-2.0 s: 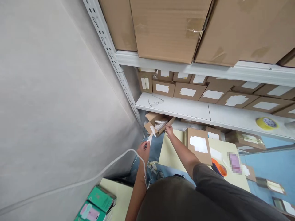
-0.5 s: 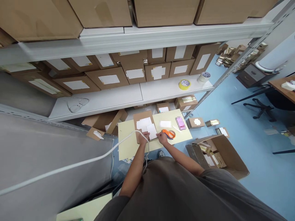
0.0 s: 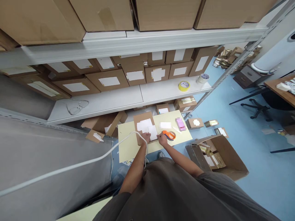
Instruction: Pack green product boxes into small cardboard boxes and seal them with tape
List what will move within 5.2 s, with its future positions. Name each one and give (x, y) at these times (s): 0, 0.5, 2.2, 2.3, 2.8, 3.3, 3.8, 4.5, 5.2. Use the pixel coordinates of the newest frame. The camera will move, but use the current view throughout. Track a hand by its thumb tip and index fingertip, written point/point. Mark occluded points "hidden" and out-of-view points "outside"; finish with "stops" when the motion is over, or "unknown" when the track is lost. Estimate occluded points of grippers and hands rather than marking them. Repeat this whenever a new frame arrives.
small sealed cardboard box with labels: (145, 126) (145, 127) (131, 130) (134, 128) (174, 120) (215, 145) (220, 143) (211, 146) (211, 146)
left hand: (150, 134)/(151, 135) (151, 134)/(148, 135) (122, 138)/(117, 133) (124, 138)/(119, 131) (169, 127)/(165, 116) (226, 141)/(226, 137) (233, 131)/(228, 124) (188, 120)/(185, 115) (155, 130)/(152, 125)
right hand: (156, 135)/(159, 138) (156, 136)/(159, 136) (133, 142)/(136, 135) (135, 142)/(138, 135) (180, 139)/(185, 134) (237, 158)/(235, 159) (244, 155)/(246, 155) (207, 126)/(207, 122) (173, 131)/(172, 125)

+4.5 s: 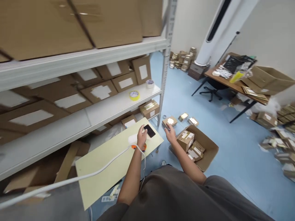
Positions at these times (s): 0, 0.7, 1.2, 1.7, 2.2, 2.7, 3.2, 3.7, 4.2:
orange and blue tape dispenser: (137, 147) (137, 147) (139, 148) (134, 147) (119, 151) (114, 152) (122, 137) (123, 125) (111, 112)
left hand: (146, 128)/(144, 124) (115, 153)/(113, 148) (124, 162)/(122, 159) (120, 159)/(120, 156) (101, 156)/(108, 151) (96, 155)/(105, 149) (104, 136)/(111, 136) (101, 135)/(103, 129) (91, 146)/(75, 145)
right hand: (164, 128)/(165, 123) (136, 145)/(134, 139) (140, 152)/(140, 149) (137, 150)/(136, 146) (123, 157)/(125, 151) (117, 159)/(120, 151) (124, 143)/(126, 136) (125, 131)/(126, 126) (116, 113)/(113, 109)

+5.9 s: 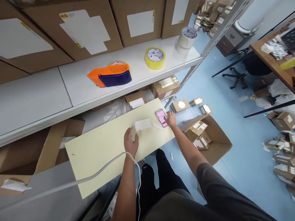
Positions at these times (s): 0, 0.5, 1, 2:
stack of white labels: (142, 124) (144, 124) (143, 118) (139, 124)
left hand: (136, 135)/(132, 126) (141, 131)/(139, 121) (139, 125)/(138, 117) (114, 143)/(107, 132)
right hand: (165, 116)/(166, 114) (149, 129)/(148, 123) (153, 129)/(151, 123) (145, 131)/(142, 123)

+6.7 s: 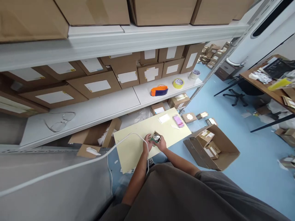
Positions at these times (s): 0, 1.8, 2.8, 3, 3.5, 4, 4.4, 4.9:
white cylindrical bottle: (156, 138) (155, 129) (160, 121) (162, 117) (162, 115) (161, 115) stops
left hand: (152, 140)/(151, 134) (154, 141)/(151, 132) (165, 119)/(156, 110) (168, 116)/(158, 109) (167, 113)/(160, 106) (168, 113)/(158, 106) (165, 112)/(156, 106) (159, 112)/(149, 105)
right hand: (154, 142)/(158, 137) (155, 130)/(157, 122) (163, 133)/(159, 112) (162, 130)/(162, 109) (163, 126)/(164, 107) (161, 126)/(165, 106) (160, 127)/(162, 108) (159, 128)/(162, 108)

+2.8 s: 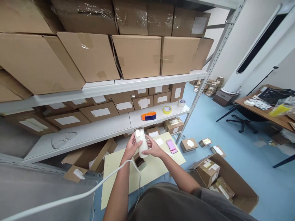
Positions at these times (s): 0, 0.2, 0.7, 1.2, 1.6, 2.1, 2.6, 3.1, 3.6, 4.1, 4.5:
white cylindrical bottle: (142, 143) (144, 139) (145, 138) (144, 138) (142, 139) (143, 138) (140, 141) (134, 148) (137, 159) (141, 161) (137, 162)
left hand: (143, 141)/(139, 133) (147, 138)/(142, 132) (148, 135)/(145, 130) (147, 136)/(142, 129) (144, 135)/(140, 129) (140, 134)/(135, 128) (142, 134)/(134, 132) (138, 147)/(133, 141) (140, 162)/(137, 153) (136, 157)/(136, 156) (135, 161)/(134, 158)
right hand: (141, 155)/(143, 135) (141, 153)/(147, 132) (144, 149)/(149, 130) (142, 149)/(149, 130) (141, 149)/(147, 131) (141, 151)/(148, 132) (139, 153)/(144, 136) (146, 160)/(147, 153) unknown

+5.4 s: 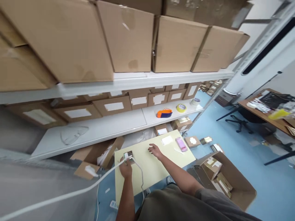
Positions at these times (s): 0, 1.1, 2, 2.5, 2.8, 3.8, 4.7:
orange and blue tape dispenser: (164, 113) (164, 117) (174, 157) (179, 156) (179, 156) hidden hidden
left hand: (127, 158)/(125, 156) (158, 160)/(157, 157) (155, 178)/(153, 174) (156, 204)/(151, 195) outside unknown
right hand: (148, 148)/(148, 146) (166, 121)/(165, 117) (174, 159)/(174, 157) (167, 159)/(163, 153) (152, 191)/(144, 181) unknown

